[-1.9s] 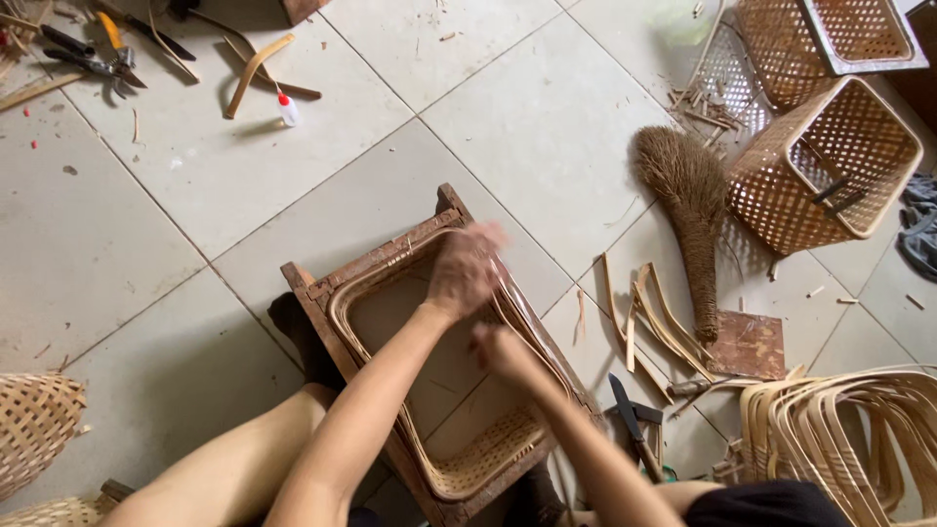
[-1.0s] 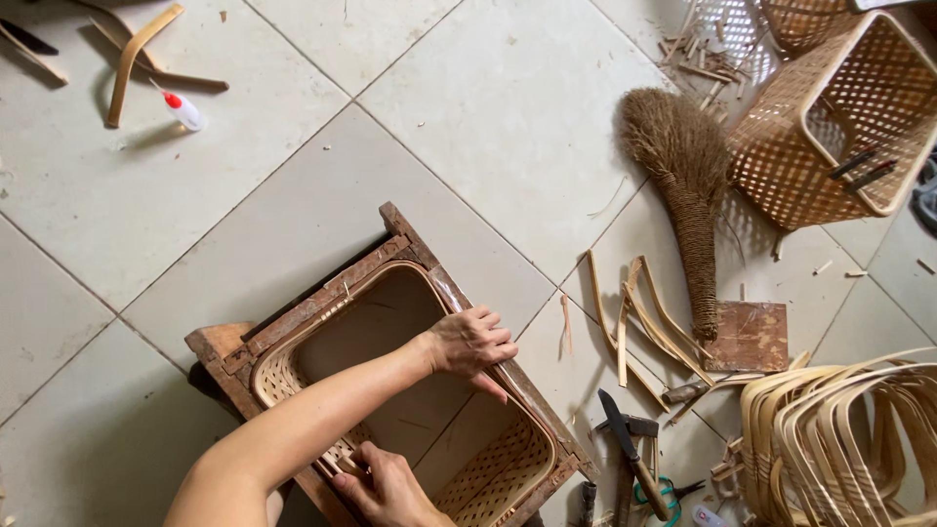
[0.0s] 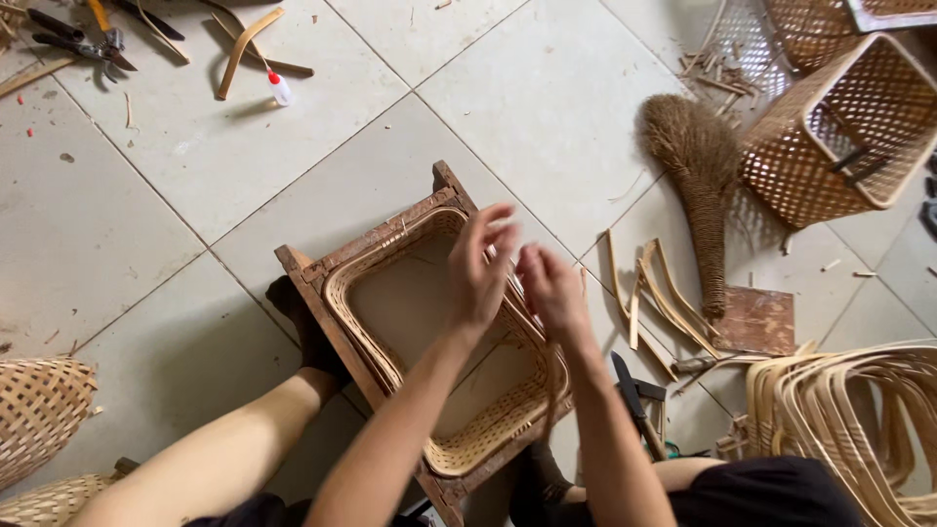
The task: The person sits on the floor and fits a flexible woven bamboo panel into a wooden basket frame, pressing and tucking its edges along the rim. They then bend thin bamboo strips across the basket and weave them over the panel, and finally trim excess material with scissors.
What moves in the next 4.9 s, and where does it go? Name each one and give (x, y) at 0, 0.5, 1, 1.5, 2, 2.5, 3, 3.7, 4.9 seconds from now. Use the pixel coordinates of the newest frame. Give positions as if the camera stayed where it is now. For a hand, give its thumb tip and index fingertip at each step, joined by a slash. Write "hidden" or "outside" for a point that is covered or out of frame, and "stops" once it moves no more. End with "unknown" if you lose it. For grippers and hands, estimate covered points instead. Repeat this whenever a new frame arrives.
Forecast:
long bamboo strip: (552, 373) (486, 371) (399, 299) (474, 306) (533, 320) (512, 302) (497, 299) (494, 334) (477, 301)
left hand: (526, 249)/(525, 226) (370, 222)/(385, 232) (370, 230)/(382, 240) (483, 282)/(504, 283) (548, 350)/(547, 345) (544, 350)/(542, 344) (530, 335)/(530, 334) (518, 340)/(514, 345) (434, 458)/(434, 443)
right hand: (525, 255)/(515, 272) (440, 216)/(439, 233) (390, 208)/(403, 220) (497, 150)/(485, 174) (499, 192)/(503, 212) (475, 197)/(486, 213) (455, 230)/(461, 214) (433, 253)/(433, 239) (645, 379)/(647, 372)

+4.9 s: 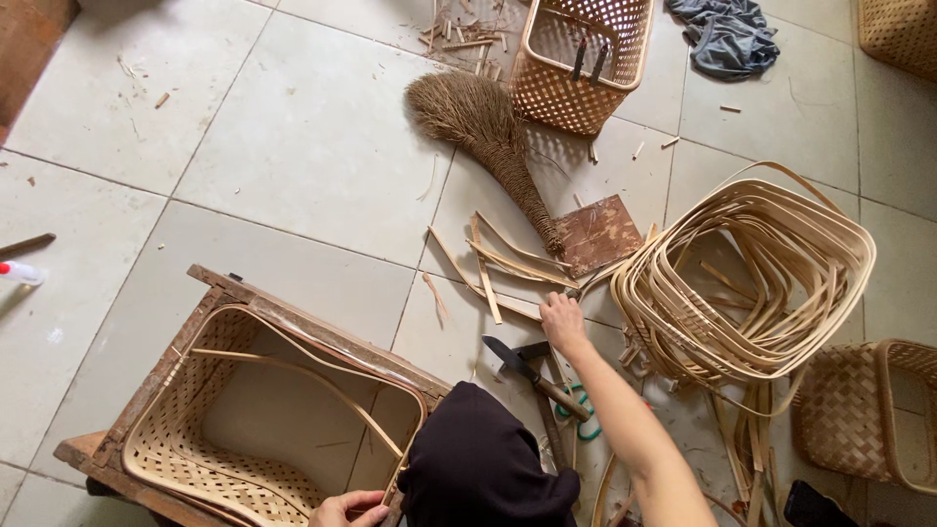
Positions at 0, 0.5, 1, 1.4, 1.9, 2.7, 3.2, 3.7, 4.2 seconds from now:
wooden frame with woven bamboo basket: (263, 417) (263, 417) (263, 417) (263, 417) (263, 417) (263, 417) (250, 400) (250, 378) (179, 348)
long bamboo strip: (476, 288) (553, 244) (273, 410) (249, 395) (274, 381) (263, 399) (170, 421) (220, 331) (220, 331)
left hand: (389, 504)/(386, 489) (387, 410)/(381, 386) (377, 396)/(387, 389) (389, 397)/(395, 391) (393, 389)/(400, 386) (381, 375)/(389, 380) (266, 395)/(241, 368) unknown
right hand: (542, 319)/(542, 311) (569, 233)/(566, 231) (210, 284)/(229, 297) (223, 308)/(251, 307) (261, 318)/(260, 297) (267, 349)/(260, 332) (350, 443)/(347, 424) (352, 479)/(319, 417) (420, 331)/(406, 285)

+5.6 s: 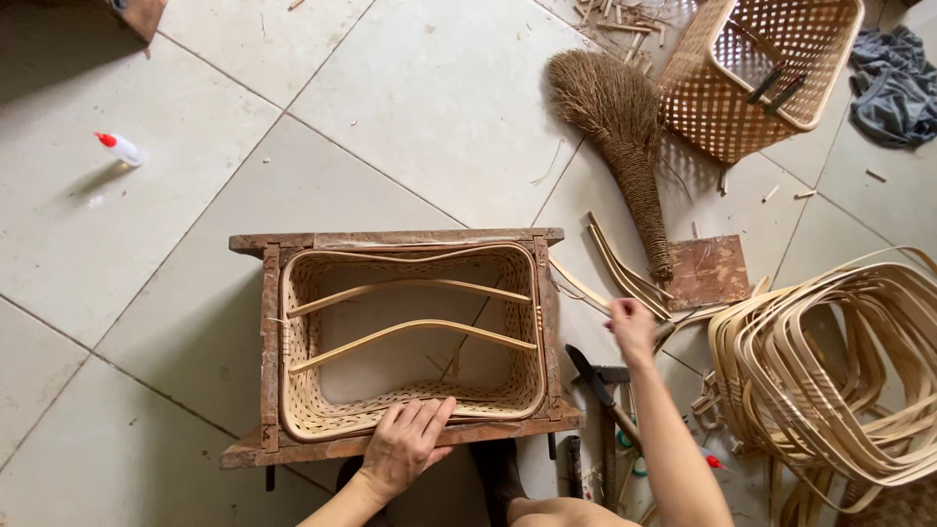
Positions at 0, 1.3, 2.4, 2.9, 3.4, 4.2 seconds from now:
short bamboo strip: (583, 288) (479, 337) (481, 338) (468, 319) stops
short bamboo strip: (622, 265) (622, 265) (622, 265) (618, 267) (588, 216) (453, 342)
left hand: (446, 451)/(450, 394) (457, 462)/(458, 418) (451, 260)/(450, 249) (443, 442)/(427, 410) (436, 466)/(430, 423) (447, 453)/(430, 425)
right hand: (609, 292)/(609, 296) (514, 254)/(501, 265) (485, 269)/(490, 275) (587, 251)/(602, 237) (577, 207)/(588, 201) (474, 244)/(458, 263)

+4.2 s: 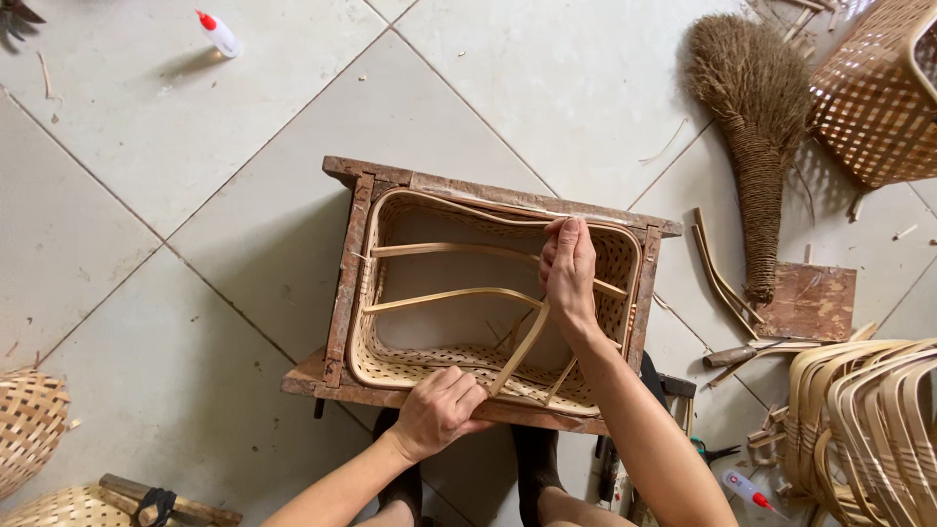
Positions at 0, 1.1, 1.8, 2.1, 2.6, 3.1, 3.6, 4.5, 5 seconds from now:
short bamboo strip: (536, 325) (547, 323) (543, 313) (545, 305) stops
short bamboo strip: (713, 275) (713, 275) (713, 275) (713, 275) (717, 276) (714, 299) (748, 254) (515, 314) (518, 313)
left hand: (488, 426)/(478, 395) (515, 219)/(518, 206) (492, 215)/(502, 205) (492, 223)/(494, 217) (502, 223)/(493, 219) (504, 223)/(495, 217) (507, 219)/(499, 213) (514, 210)/(513, 201) (515, 207)/(511, 206)
right hand: (572, 221)/(545, 237) (527, 244)/(537, 247) (519, 224)/(523, 193) (564, 206)/(565, 192) (677, 254)/(693, 247) (700, 251)/(738, 244) (767, 179)/(760, 169) (517, 234)/(516, 247) (518, 246)/(517, 242)

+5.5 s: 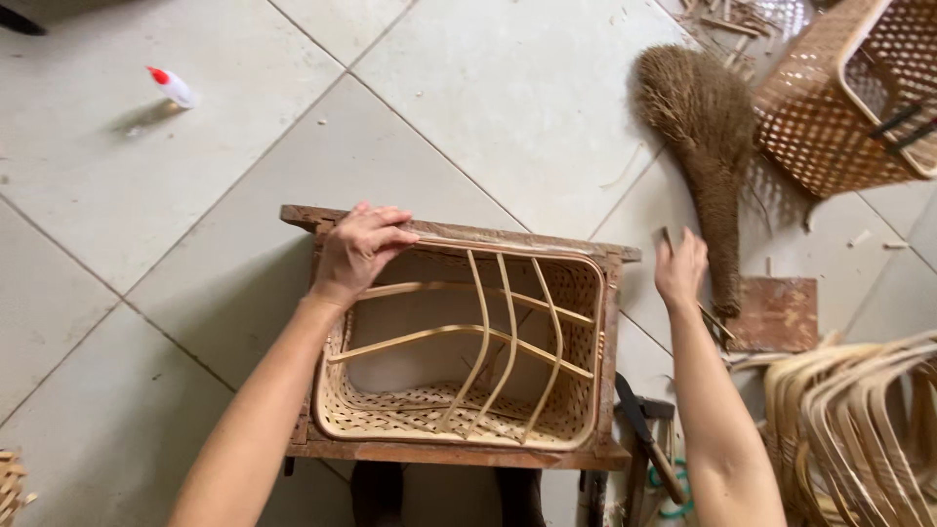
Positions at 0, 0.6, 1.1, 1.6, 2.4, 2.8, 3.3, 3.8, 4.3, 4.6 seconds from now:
short bamboo strip: (559, 348) (559, 348) (559, 348) (559, 348) (559, 348) (559, 348) (559, 348) (559, 348) (543, 350) (535, 344)
short bamboo strip: (688, 290) (597, 284) (435, 336) (453, 333) (447, 315) (445, 309) (449, 301) (442, 323) stops
knife with dark blade: (644, 436) (644, 436) hidden hidden (629, 404) (633, 397) (631, 397) (631, 404) (631, 418) (631, 418)
left hand: (409, 244)/(414, 238) (421, 233)/(417, 229) (433, 226)/(428, 222) (433, 225)/(429, 219) (413, 409)/(402, 385) (429, 399)/(408, 370) (435, 389)/(418, 361) (402, 234)/(416, 212) (427, 236)/(432, 226) (426, 243)/(428, 235)
right hand: (659, 230)/(687, 212) (642, 178)/(630, 169) (453, 235)/(446, 241) (448, 248)/(457, 253) (625, 412)/(645, 396) (621, 391)/(641, 382) (622, 394)/(643, 383) (600, 299)/(600, 289) (537, 263)/(546, 279) (541, 274)/(550, 291)

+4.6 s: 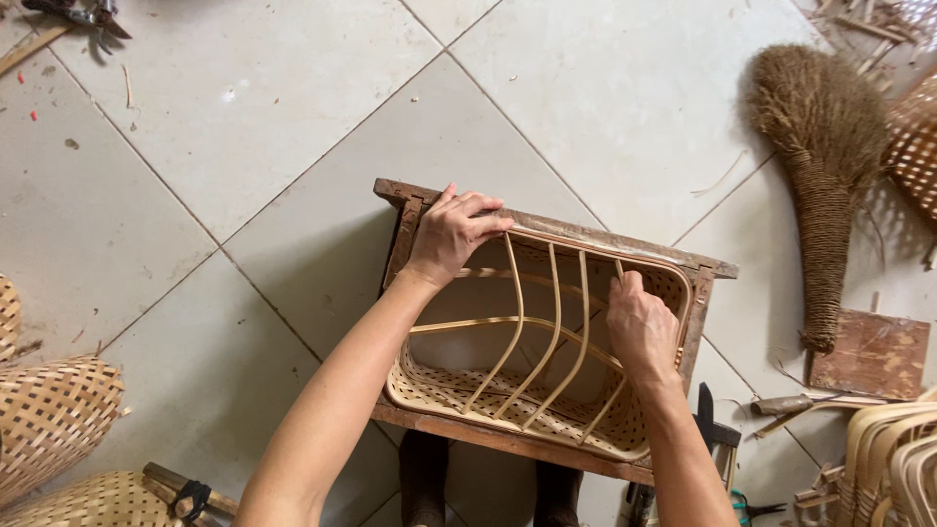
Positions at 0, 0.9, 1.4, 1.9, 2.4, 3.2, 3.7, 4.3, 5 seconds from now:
wooden frame with woven bamboo basket: (539, 334) (534, 326) (530, 327) (530, 336) (515, 311) (474, 179) (484, 264) (499, 341) (507, 344)
short bamboo strip: (627, 359) (580, 351) (567, 370) (780, 392) hidden hidden hidden hidden hidden
short bamboo strip: (586, 337) (574, 340) (530, 365) (774, 392) hidden hidden hidden hidden hidden
short bamboo strip: (558, 329) (560, 340) (527, 336) (770, 391) hidden hidden hidden hidden hidden
short bamboo strip: (521, 322) (521, 322) (519, 338) (764, 395) hidden hidden hidden hidden hidden
left hand: (503, 232)/(506, 225) (504, 225)/(511, 213) (492, 229)/(499, 201) (515, 499)/(532, 475) (490, 455)/(489, 443) (527, 328)/(507, 251) (430, 413)/(470, 353) (398, 450)/(442, 406) (502, 274)/(515, 256)
right hand: (618, 280)/(624, 298) (547, 258)/(555, 264) (510, 273)/(519, 268) (770, 313)/(781, 320) (734, 247)/(698, 251) (626, 198)/(606, 164) (612, 351)/(605, 322) (536, 241)/(524, 261) (541, 264)/(534, 274)

